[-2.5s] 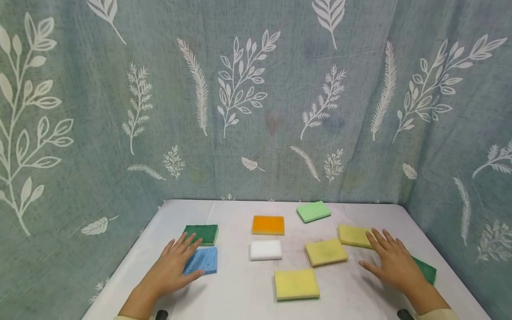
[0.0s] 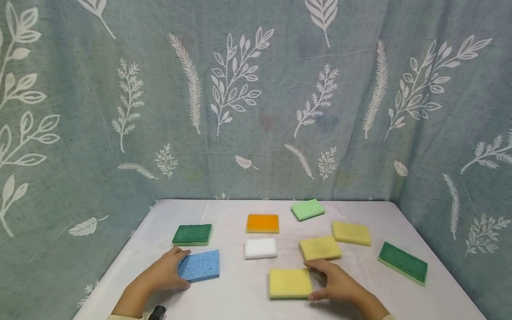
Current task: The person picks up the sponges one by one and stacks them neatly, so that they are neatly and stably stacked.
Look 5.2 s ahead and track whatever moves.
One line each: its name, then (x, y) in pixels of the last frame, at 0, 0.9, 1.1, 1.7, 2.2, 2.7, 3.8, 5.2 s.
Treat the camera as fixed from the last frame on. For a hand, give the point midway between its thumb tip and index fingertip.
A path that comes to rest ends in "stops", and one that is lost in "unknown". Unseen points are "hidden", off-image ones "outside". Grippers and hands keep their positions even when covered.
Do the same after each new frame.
blue sponge: (199, 266) (211, 258) (214, 256) (229, 255) (246, 260) (254, 265) (262, 269) (277, 275)
yellow sponge with green underside: (290, 284) (288, 284) (287, 283) (284, 287) (282, 288) (283, 289) (283, 290) (282, 296)
left hand: (183, 268) (195, 260) (199, 258) (213, 257) (230, 261) (237, 265) (245, 270) (260, 275)
right hand: (295, 278) (291, 281) (292, 279) (288, 282) stops

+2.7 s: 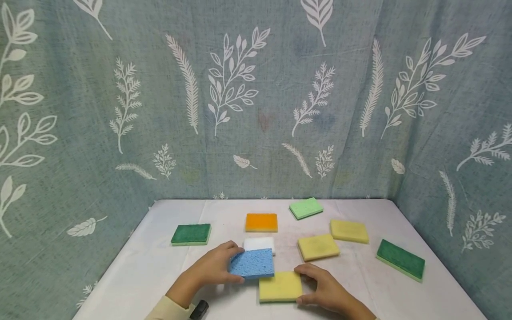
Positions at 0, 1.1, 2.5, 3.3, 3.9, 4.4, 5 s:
blue sponge: (252, 264) (260, 268) (275, 273) (281, 276) stops
left hand: (236, 264) (243, 269) (258, 274) (263, 275) (264, 277) (261, 279) (256, 278)

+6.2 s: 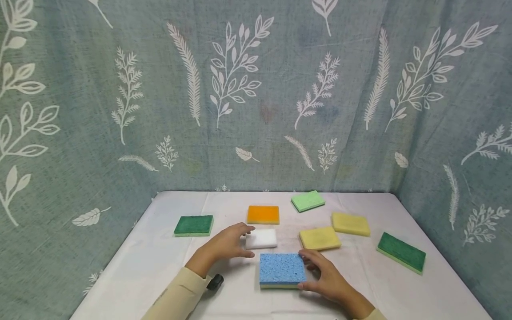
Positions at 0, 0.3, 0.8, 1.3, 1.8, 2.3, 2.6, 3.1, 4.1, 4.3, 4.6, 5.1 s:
white sponge: (261, 238) (261, 238) (261, 238) (260, 239) (261, 236) (260, 237) (263, 242) (265, 243) (278, 256) (280, 258) (282, 262) (285, 265)
left hand: (245, 241) (245, 236) (245, 238) (244, 239) (244, 238) (242, 239) (244, 243) (245, 246) (259, 258) (262, 260) (264, 263) (265, 266)

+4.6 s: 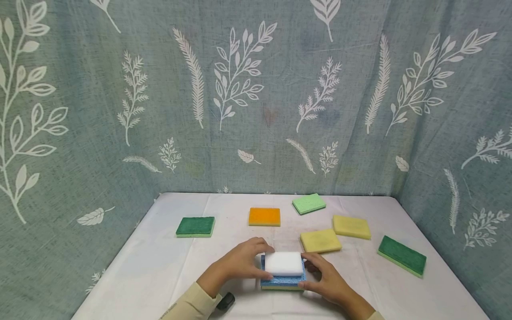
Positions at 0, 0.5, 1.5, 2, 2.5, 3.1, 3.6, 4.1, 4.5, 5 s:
left hand: (265, 264) (267, 267) (265, 267) (264, 267) (254, 255) (225, 236) (210, 228) (199, 223) (194, 221) (190, 221)

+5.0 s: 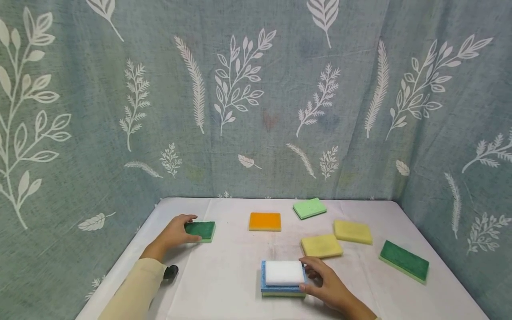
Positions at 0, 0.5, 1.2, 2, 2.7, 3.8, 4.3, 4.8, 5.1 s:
dark green-topped scouring sponge: (198, 231) (198, 230) (196, 232) (201, 234) (206, 239) (227, 244) (235, 247) (243, 251) (247, 252)
left hand: (191, 226) (189, 228) (186, 232) (191, 234) (196, 237) (216, 244) (224, 246) (231, 250) (236, 252)

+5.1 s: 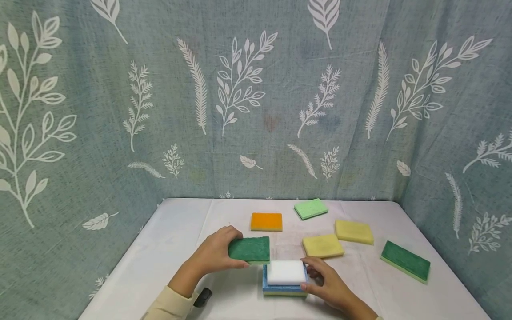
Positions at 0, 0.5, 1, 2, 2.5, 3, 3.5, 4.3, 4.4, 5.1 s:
dark green-topped scouring sponge: (249, 250) (259, 252) (269, 257) (284, 263) (288, 266) stops
left hand: (237, 251) (246, 253) (256, 257) (271, 263) (274, 266) (276, 269) (276, 270) (275, 271) (275, 271) (263, 247)

